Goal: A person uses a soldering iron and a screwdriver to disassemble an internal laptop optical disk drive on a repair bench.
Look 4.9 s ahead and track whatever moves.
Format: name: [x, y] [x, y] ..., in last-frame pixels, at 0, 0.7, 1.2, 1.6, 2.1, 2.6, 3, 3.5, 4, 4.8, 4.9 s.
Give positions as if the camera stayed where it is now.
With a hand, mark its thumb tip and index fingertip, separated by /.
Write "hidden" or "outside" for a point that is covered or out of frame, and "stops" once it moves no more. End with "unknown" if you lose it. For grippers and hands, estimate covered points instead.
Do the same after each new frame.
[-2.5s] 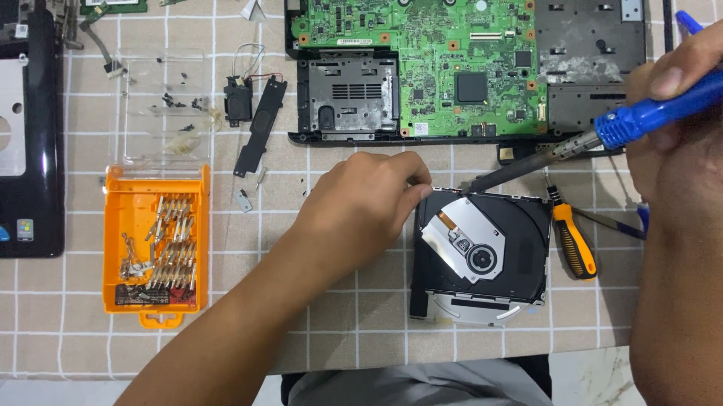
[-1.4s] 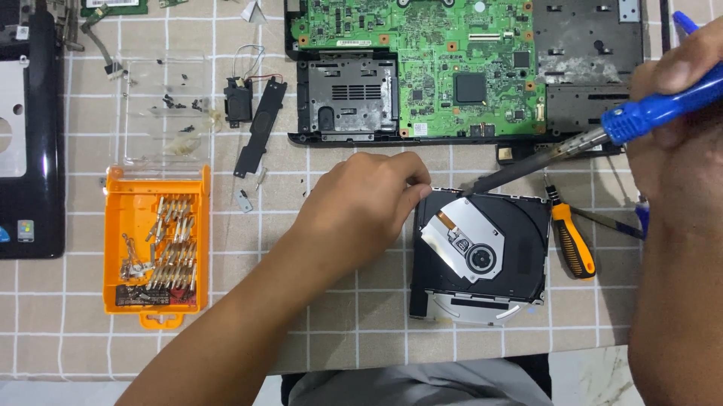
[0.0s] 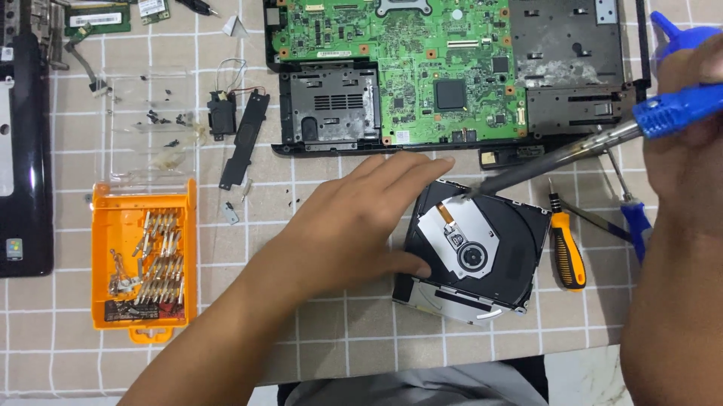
black and silver optical disk drive: [472, 250] [480, 251] [392, 229] [392, 209] [393, 211] stops
blue-handled soldering iron: [620, 133] [610, 135] [651, 98] [609, 106] [579, 109] [570, 106] stops
left hand: [420, 278]/[446, 166] [404, 322]/[469, 149] [344, 200]/[397, 71] [366, 140]/[372, 92] [372, 143]/[376, 98] [372, 143]/[378, 99] [373, 141]/[378, 99] stops
right hand: outside/[690, 78] outside/[697, 74] outside [704, 89]/[671, 135] outside/[659, 72] [722, 74]/[657, 69] outside/[656, 67] outside/[663, 63] outside/[666, 65] outside/[667, 67] outside/[670, 69]

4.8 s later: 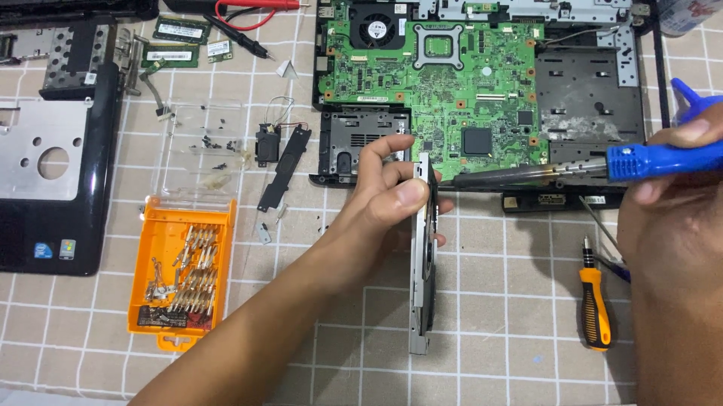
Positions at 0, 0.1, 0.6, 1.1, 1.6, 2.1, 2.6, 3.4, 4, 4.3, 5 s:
black and silver optical disk drive: [424, 251] [424, 252] [424, 252] [425, 252] [423, 252] [423, 252] [421, 250] [388, 243] [400, 242] [400, 242] [409, 243]
blue-handled soldering iron: [590, 166] [590, 166] [590, 166] [589, 166] [589, 166] [590, 166] [592, 165] [609, 170] [620, 173] [608, 175] [603, 176]
left hand: [415, 186]/[412, 144] [416, 189]/[414, 144] [417, 188]/[414, 144] [417, 187]/[415, 145] [415, 187]/[415, 145] [415, 188]/[415, 144] [412, 185]/[415, 145] [347, 151]/[431, 155] [372, 152]/[450, 190] [373, 152]/[451, 190] [384, 156]/[451, 191]

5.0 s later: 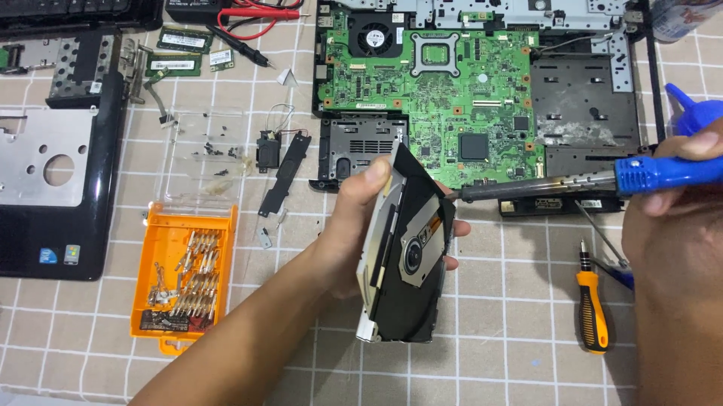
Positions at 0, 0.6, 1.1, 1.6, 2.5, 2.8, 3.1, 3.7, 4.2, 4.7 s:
black and silver optical disk drive: [407, 247] [412, 249] [412, 248] [412, 249] [413, 250] [412, 250] [413, 250] [413, 250] [413, 250] [420, 254]
left hand: [381, 163]/[448, 196] [394, 171]/[420, 179] [395, 171]/[414, 181] [397, 172]/[414, 177] [396, 171]/[416, 177] [397, 172]/[414, 179] [398, 171]/[415, 179] [399, 173]/[415, 178] [397, 172]/[415, 177] [403, 179]/[413, 175]

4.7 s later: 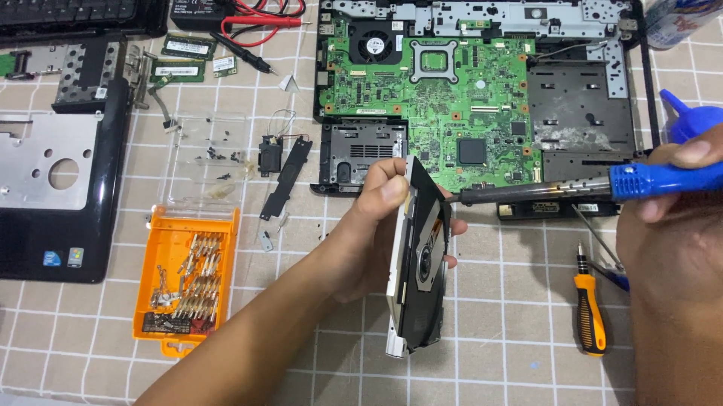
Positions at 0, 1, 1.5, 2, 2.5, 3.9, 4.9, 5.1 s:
black and silver optical disk drive: [419, 257] [385, 271] [381, 267] [400, 259] [411, 258] [358, 220] [370, 230] [370, 229]
blue-handled soldering iron: [594, 186] hidden hidden [640, 181] [603, 184] [614, 187] [601, 176] [599, 177]
left hand: [402, 183]/[412, 179] [324, 180]/[429, 169] [321, 176]/[427, 165] [357, 174]/[418, 168] [372, 175]/[419, 179] [275, 167]/[354, 132] [306, 194]/[365, 143] [308, 195]/[365, 143]

